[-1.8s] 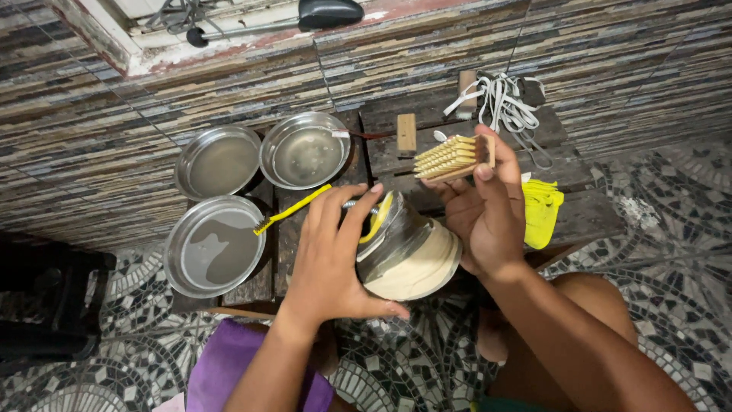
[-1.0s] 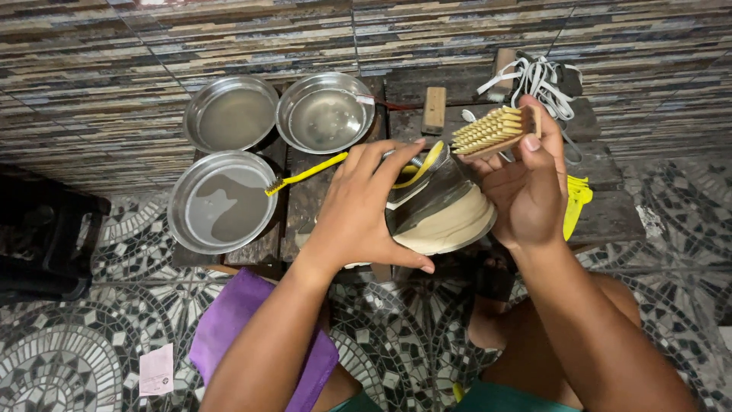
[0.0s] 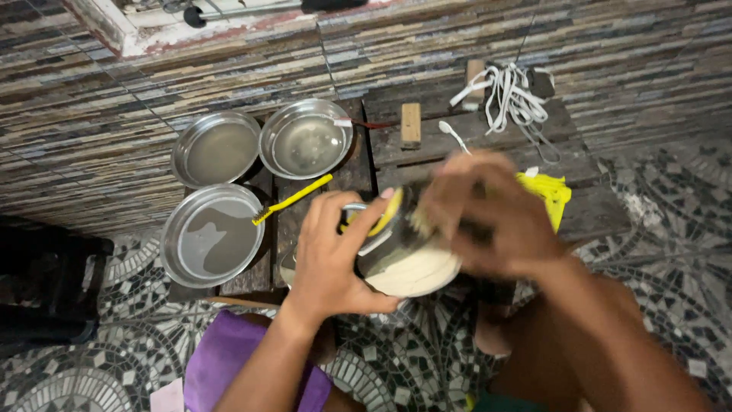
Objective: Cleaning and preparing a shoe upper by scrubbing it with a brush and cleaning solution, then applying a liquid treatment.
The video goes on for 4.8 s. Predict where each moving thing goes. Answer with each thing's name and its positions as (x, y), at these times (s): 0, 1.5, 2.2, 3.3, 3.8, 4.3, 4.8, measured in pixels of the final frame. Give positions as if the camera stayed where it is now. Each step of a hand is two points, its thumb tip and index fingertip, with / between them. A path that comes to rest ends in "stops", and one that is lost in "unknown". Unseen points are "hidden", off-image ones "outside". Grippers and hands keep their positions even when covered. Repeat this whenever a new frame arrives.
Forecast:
olive and cream sneaker: (403, 250) (400, 267) (407, 271) (377, 273) (401, 264) (397, 272) (403, 274)
wooden scrub brush with yellow bristles: (440, 208) (429, 227) (417, 214) (416, 253) (433, 195) (413, 213) (426, 207)
left hand: (406, 295)/(387, 197) (402, 317)/(378, 212) (408, 322)/(387, 219) (398, 312)/(379, 215) (399, 309)/(378, 211) (396, 315)/(379, 214) (403, 319)/(390, 218)
right hand: (451, 239)/(433, 216) (444, 242)/(436, 212) (431, 229)/(423, 194) (429, 265)/(425, 252) (430, 224)/(422, 193) (422, 248)/(408, 229) (441, 215)/(424, 191)

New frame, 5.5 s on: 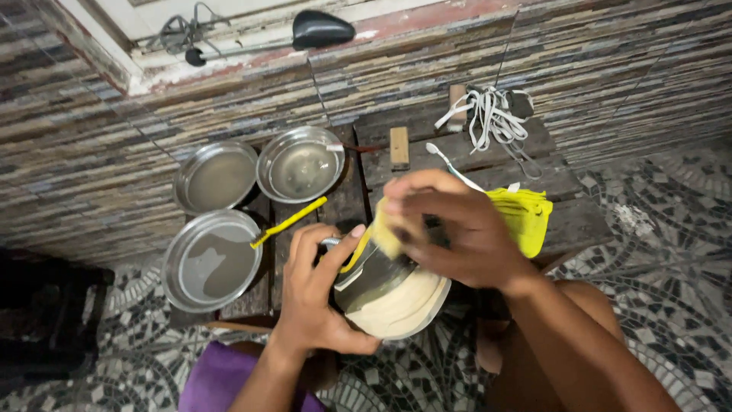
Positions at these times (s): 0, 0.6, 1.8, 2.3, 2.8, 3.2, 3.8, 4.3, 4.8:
olive and cream sneaker: (384, 286) (384, 283) (338, 266) (383, 285) (379, 291) (390, 283) (391, 286) (390, 294) (357, 288)
wooden scrub brush with yellow bristles: (391, 227) (395, 222) (358, 271) (400, 238) (389, 249) (433, 205) (431, 209) (384, 223) (364, 255)
left hand: (386, 330)/(359, 233) (387, 333)/(358, 234) (381, 309)/(365, 236) (388, 338)/(361, 230) (385, 332)/(362, 234) (389, 333)/(365, 236) (389, 331)/(363, 238) (388, 336)/(363, 240) (394, 333)/(366, 234)
right hand: (416, 243)/(403, 201) (424, 241)/(407, 200) (357, 326)/(345, 304) (425, 250)/(400, 218) (425, 262)/(403, 232) (436, 240)/(418, 208) (444, 238)/(424, 205) (409, 236)/(396, 225) (388, 293)/(367, 267)

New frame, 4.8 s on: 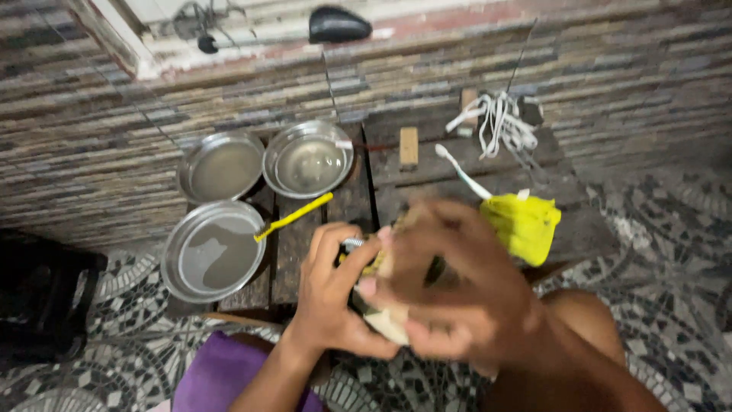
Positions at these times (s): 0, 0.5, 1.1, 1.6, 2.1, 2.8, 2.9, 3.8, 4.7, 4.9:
olive and cream sneaker: (371, 295) (381, 303) (400, 299) (404, 292) (400, 287) (373, 276) (377, 277) (379, 303) (374, 296) (374, 311)
wooden scrub brush with yellow bristles: (391, 263) (414, 260) (447, 206) (444, 197) (449, 189) (432, 214) stops
yellow microfiber cloth: (524, 225) (524, 225) (524, 225) (524, 225) (524, 225) (511, 232) (507, 234) (393, 267) (444, 278) (519, 270)
left hand: (405, 343)/(383, 241) (402, 346)/(382, 241) (397, 343)/(373, 240) (401, 342)/(380, 242) (393, 354)/(367, 243) (371, 331)/(339, 230) (375, 332)/(346, 228) (376, 346)/(359, 220) (382, 367)/(359, 303) (351, 390)/(340, 302)
right hand: (406, 303)/(386, 275) (406, 325)/(405, 289) (459, 224)/(454, 182) (431, 230)/(421, 217) (447, 210)/(440, 180) (489, 247)/(490, 183) (506, 270)/(505, 189) (412, 310)/(384, 271) (461, 285)/(456, 236) (535, 299)/(528, 216)

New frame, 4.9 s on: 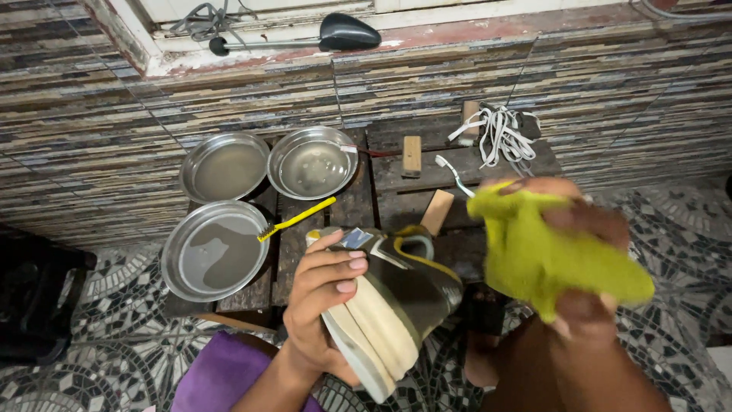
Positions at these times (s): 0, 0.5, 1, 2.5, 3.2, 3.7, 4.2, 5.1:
olive and cream sneaker: (387, 300) (371, 320) (350, 334) (371, 317) (364, 306) (352, 315) (378, 322) (345, 320)
yellow microfiber cloth: (549, 252) (450, 346) (424, 367) (476, 323) (443, 274) (399, 384) (472, 277) (403, 332)
left hand: (364, 375)/(353, 290) (342, 335)/(358, 283) (330, 388)/(359, 289) (335, 356)/(336, 298) (328, 360)/(336, 317) (318, 357)/(334, 322) (330, 357)/(344, 331) (308, 384)/(331, 277)
right hand: (547, 289)/(540, 210) (415, 373)/(422, 347) (410, 401)/(404, 376) (470, 329)/(444, 274) (474, 276)/(450, 243) (392, 391)/(392, 374) (542, 325)/(473, 269) outside/(410, 363)

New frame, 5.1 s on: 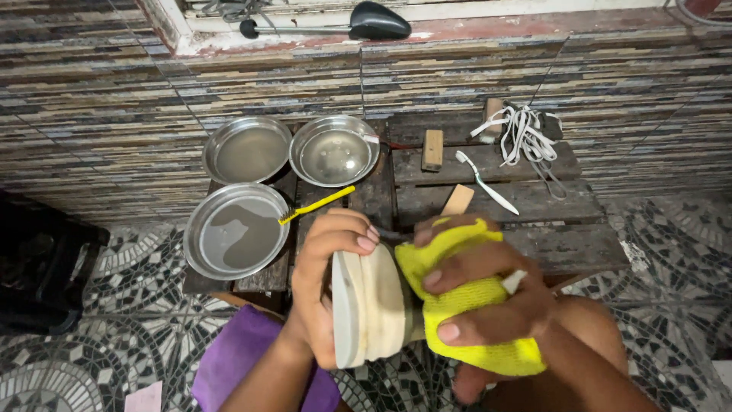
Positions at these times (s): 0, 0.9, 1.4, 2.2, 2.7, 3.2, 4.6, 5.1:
olive and cream sneaker: (383, 298) (374, 285) (391, 280) (335, 237) (325, 230) (329, 216) (383, 229) (381, 253)
wooden scrub brush with yellow bristles: (457, 201) (457, 201) (457, 201) (457, 201) (444, 210) hidden (497, 216) (483, 214)
yellow microfiber cloth: (469, 298) (453, 281) (493, 204) (539, 240) (559, 229) stops
left hand: (349, 355)/(368, 257) (390, 335)/(360, 237) (373, 324)/(348, 247) (352, 276)/(286, 200) (283, 230)/(274, 191) (261, 245)/(262, 200) (377, 240)/(329, 199) (358, 269)/(345, 221)
right hand: (464, 396)/(452, 339) (444, 335)/(427, 308) (488, 203)/(494, 192) (509, 241)/(533, 211) (469, 235)/(440, 214) (505, 239)/(475, 226) (498, 203)/(480, 189) (491, 196)/(472, 195)

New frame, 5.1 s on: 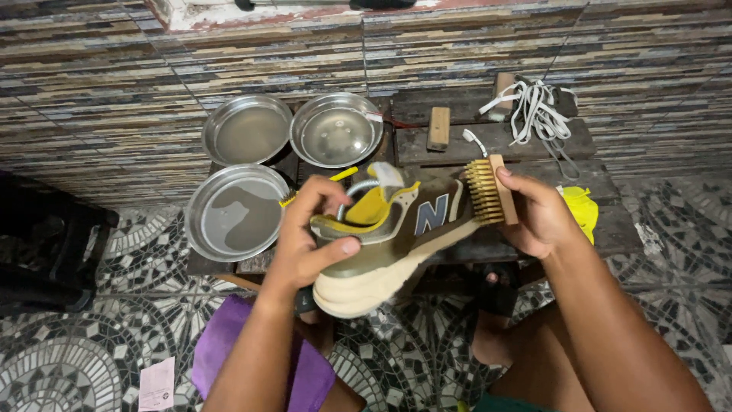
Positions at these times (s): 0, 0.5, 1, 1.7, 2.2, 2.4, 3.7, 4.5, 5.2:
olive and cream sneaker: (383, 235) (376, 222) (383, 223) (380, 221) (362, 224) (364, 223) (382, 218) (371, 224) (367, 227)
wooden scrub brush with yellow bristles: (489, 191) (461, 194) (464, 195) (329, 121) (311, 126) (310, 128) (323, 69) (350, 45) (316, 121)
left hand: (359, 250)/(346, 201) (367, 236)/(361, 200) (357, 206)/(366, 201) (360, 205)/(352, 207) (354, 211)/(345, 216) (355, 211)/(346, 217) (357, 211)/(347, 217) (342, 196)/(346, 204) (350, 208)/(353, 206)
right hand: (500, 175)/(481, 174) (472, 177)/(463, 174) (475, 180)/(468, 173) (340, 131)/(351, 110) (320, 138)/(340, 123) (316, 138)/(336, 124) (328, 79)/(348, 68) (352, 38)/(345, 43) (332, 138)/(338, 126)

